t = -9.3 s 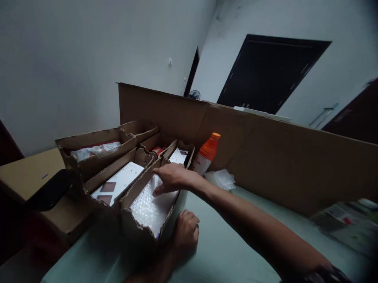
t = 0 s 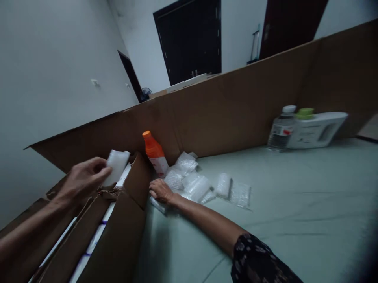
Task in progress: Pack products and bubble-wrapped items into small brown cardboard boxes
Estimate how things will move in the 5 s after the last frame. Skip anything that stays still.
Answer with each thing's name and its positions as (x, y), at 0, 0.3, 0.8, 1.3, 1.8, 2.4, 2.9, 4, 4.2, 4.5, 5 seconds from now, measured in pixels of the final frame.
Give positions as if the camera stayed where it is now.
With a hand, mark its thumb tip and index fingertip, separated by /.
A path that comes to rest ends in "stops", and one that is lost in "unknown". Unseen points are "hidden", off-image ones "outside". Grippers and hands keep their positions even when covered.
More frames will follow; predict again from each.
cardboard box with purple-edged tissue packs: (103, 240) (103, 240) (103, 240) (103, 240) (103, 240) (162, 279) (179, 267) (182, 222) stops
large bubble wrap sheet: (198, 197) (198, 197) (189, 209) (195, 191) (192, 187) stops
long bubble wrap strip: (223, 186) (223, 186) (202, 192) (209, 192) (207, 192) (216, 197) (216, 197) outside outside outside outside
folded bubble wrap piece: (198, 187) (194, 189) (191, 196) (194, 182) (195, 183) (195, 183) (195, 183) hidden hidden hidden hidden
small folded bubble wrap piece: (159, 205) (159, 205) (170, 198) (174, 190) (172, 202) (172, 202) (172, 202) hidden hidden hidden hidden
small folded bubble wrap piece: (116, 167) (174, 193) (176, 183) (176, 175) stops
left hand: (110, 167)/(107, 167) (164, 182)/(159, 174) (177, 203)/(169, 192) (198, 203)/(188, 187) (148, 221)/(140, 199) outside outside/(147, 280) outside outside outside outside
right hand: (151, 193)/(149, 192) (203, 197)/(198, 193) (204, 218)/(200, 186) (212, 178)/(209, 165) (207, 196)/(201, 189) (257, 263)/(236, 230) outside/(232, 263) outside outside outside outside

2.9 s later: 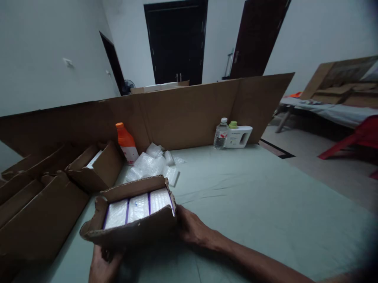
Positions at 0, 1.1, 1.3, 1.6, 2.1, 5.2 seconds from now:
cardboard box with purple-edged tissue packs: (135, 216) (141, 186) stops
long bubble wrap strip: (172, 176) (196, 222) (198, 221) (199, 227) (199, 227) (209, 184)
left hand: (122, 239)/(109, 229) (158, 258)/(157, 241) (178, 274)/(180, 248) (192, 250)/(187, 219) outside/(206, 265) unknown
right hand: (176, 231)/(167, 207) (208, 249)/(203, 235) (213, 230)/(209, 222) (208, 237)/(206, 235) (209, 241)/(205, 229) (227, 197)/(223, 196)

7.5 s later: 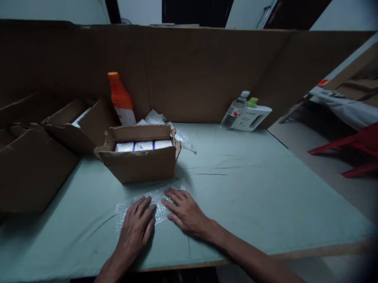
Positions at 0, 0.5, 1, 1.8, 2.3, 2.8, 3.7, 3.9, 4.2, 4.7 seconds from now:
long bubble wrap strip: (155, 204) (158, 209) (158, 210) (172, 201) (180, 205) (179, 204) (167, 218) (153, 160) (141, 136) (144, 143)
left hand: (147, 218)/(155, 207) (131, 221)/(131, 224) (118, 222)/(114, 205) (172, 216)/(181, 206) (179, 220)/(185, 205) (162, 222)/(165, 204) (128, 237)/(138, 230) (101, 197)/(101, 178) (113, 128)/(102, 146) (116, 133)/(114, 135)
right hand: (170, 213)/(163, 201) (182, 199)/(180, 197) (188, 201)/(185, 181) (205, 207)/(195, 210) (212, 205)/(203, 208) (212, 202)/(208, 203) (206, 209)/(194, 208) (212, 170)/(202, 163) (173, 133)/(169, 138) (170, 133)/(172, 136)

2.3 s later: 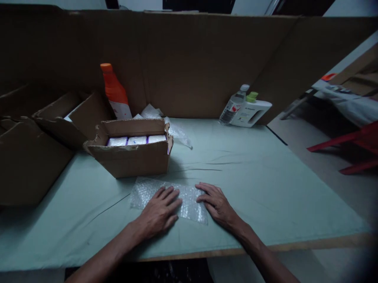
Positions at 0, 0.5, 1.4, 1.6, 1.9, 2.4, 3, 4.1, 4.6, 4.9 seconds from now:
cardboard box with purple-edged tissue packs: (132, 149) (132, 149) (132, 149) (132, 149) (132, 149) (132, 149) (132, 149) (184, 176) (312, 146) (290, 136)
long bubble wrap strip: (174, 200) (172, 199) (159, 212) (140, 155) (133, 131) (136, 138) (136, 140) (184, 166) hidden hidden
left hand: (173, 214)/(179, 199) (156, 216)/(159, 198) (121, 230)/(132, 224) (87, 193)/(84, 175) (102, 123)/(92, 142) (104, 129)/(105, 131) (82, 161)/(74, 147) unknown
right hand: (206, 199)/(197, 202) (204, 196)/(200, 198) (197, 204)/(185, 202) (199, 165)/(189, 158) (165, 128)/(161, 133) (162, 128)/(164, 131) (186, 155)/(184, 141) (212, 206)/(221, 157) (307, 161)/(356, 155) unknown

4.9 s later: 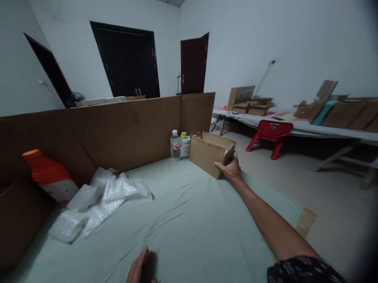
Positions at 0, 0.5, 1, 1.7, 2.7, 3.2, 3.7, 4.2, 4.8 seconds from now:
cardboard box with purple-edged tissue packs: (207, 161) (193, 156) stops
small cardboard box with white product carton: (21, 224) (21, 224) outside outside (92, 269) (94, 269) (96, 269) (90, 215) (87, 218)
small folded bubble wrap piece: (68, 226) (68, 226) (68, 226) hidden hidden (76, 223) (110, 209) (141, 195) outside

